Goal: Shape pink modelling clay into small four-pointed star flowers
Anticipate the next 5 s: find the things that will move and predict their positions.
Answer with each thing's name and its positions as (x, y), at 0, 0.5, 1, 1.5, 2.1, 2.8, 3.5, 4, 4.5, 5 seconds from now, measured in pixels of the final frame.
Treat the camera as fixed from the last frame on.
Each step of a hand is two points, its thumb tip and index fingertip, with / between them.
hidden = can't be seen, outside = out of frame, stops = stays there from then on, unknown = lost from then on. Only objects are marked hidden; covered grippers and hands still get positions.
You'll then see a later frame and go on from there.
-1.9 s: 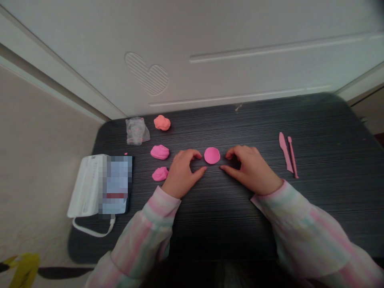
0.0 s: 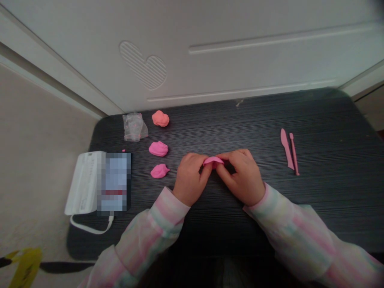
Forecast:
left hand: (212, 163)/(212, 163) (210, 163)/(208, 168) (210, 163)/(207, 171) (211, 163)/(211, 163) (211, 164)/(212, 162) (211, 163)/(210, 161) (208, 165)/(211, 158) (209, 164)/(211, 159) stops

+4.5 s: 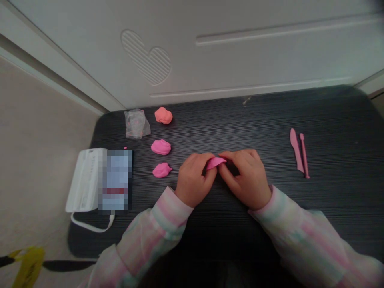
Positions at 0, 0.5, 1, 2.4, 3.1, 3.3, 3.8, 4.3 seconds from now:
left hand: (216, 164)/(217, 161) (215, 164)/(216, 162) (216, 164)/(218, 162) (214, 162)/(214, 148) (206, 166)/(214, 152) (209, 165)/(216, 154) (212, 171)/(217, 153) (216, 171)/(218, 154)
right hand: (220, 165)/(218, 160) (219, 165)/(217, 159) (219, 163)/(219, 164) (222, 161)/(222, 156) (227, 176)/(223, 151) (223, 175)/(220, 154) (223, 173)/(219, 153) (224, 171)/(219, 155)

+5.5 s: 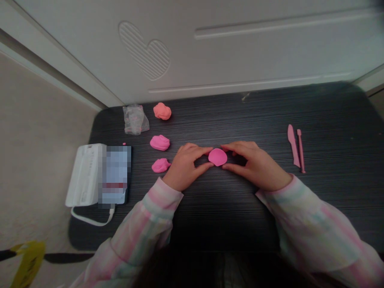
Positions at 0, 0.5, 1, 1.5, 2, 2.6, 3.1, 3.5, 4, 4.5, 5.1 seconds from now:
left hand: (212, 165)/(214, 150) (213, 163)/(214, 153) (211, 164)/(214, 153) (211, 162)/(213, 155) (212, 161)/(215, 156) (212, 162)/(214, 157) (211, 162)/(212, 156) (212, 162)/(211, 155) (212, 161)/(211, 156) (210, 162)/(211, 155) (205, 156)/(206, 153)
right hand: (223, 166)/(220, 150) (222, 163)/(219, 155) (223, 163)/(219, 155) (223, 163)/(219, 155) (222, 163)/(218, 156) (222, 163)/(217, 156) (223, 163)/(220, 157) (222, 163)/(220, 157) (219, 163)/(219, 158) (220, 163)/(218, 158) (227, 157)/(226, 163)

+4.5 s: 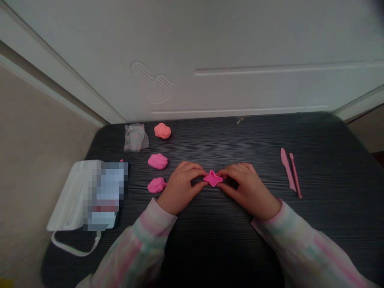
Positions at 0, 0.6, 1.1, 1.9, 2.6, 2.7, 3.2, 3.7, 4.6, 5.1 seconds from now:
left hand: (208, 183)/(209, 176) (203, 177)/(204, 174) (210, 186)/(211, 182) (208, 185)/(212, 183) (207, 182)/(211, 176) (206, 182)/(210, 172) (208, 182)/(212, 169) (200, 181)/(211, 166) (207, 181)/(210, 175) (207, 182)/(212, 176)
right hand: (218, 185)/(216, 179) (225, 179)/(224, 185) (223, 180)/(215, 172) (221, 183)/(217, 178) (221, 183)/(217, 177) (221, 183)/(217, 177) (220, 182)/(217, 177) (223, 184)/(220, 173) (217, 185)/(219, 179) (219, 186)/(219, 178)

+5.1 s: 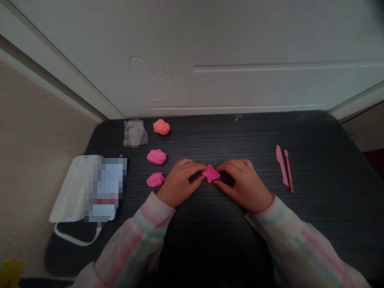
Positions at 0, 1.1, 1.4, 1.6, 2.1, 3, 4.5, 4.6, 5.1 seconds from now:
left hand: (204, 177)/(209, 171) (202, 176)/(208, 167) (201, 176)/(208, 165) (202, 176)/(207, 165) (200, 175)/(206, 163) (206, 180)/(206, 178) (205, 181)/(211, 181) stops
right hand: (215, 180)/(216, 173) (215, 179)/(215, 174) (218, 180)/(217, 173) (218, 179)/(217, 176) (221, 178)/(220, 176) (219, 174)/(208, 167) (218, 184)/(210, 182) stops

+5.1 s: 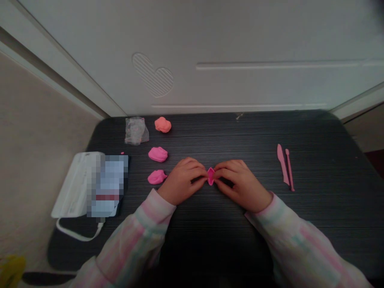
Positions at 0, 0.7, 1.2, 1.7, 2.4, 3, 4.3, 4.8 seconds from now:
left hand: (206, 179)/(209, 180) (207, 180)/(211, 180) (207, 180)/(210, 180) (207, 178)/(210, 179) (207, 177)/(210, 178) (199, 181)/(208, 170) (210, 183)/(214, 175) (209, 181)/(211, 180)
right hand: (217, 181)/(212, 181) (216, 182)/(212, 180) (216, 182)/(212, 181) (217, 181)/(213, 181) (218, 180)/(214, 180) (222, 175)/(221, 178) (216, 181)/(214, 179) (216, 182)/(213, 179)

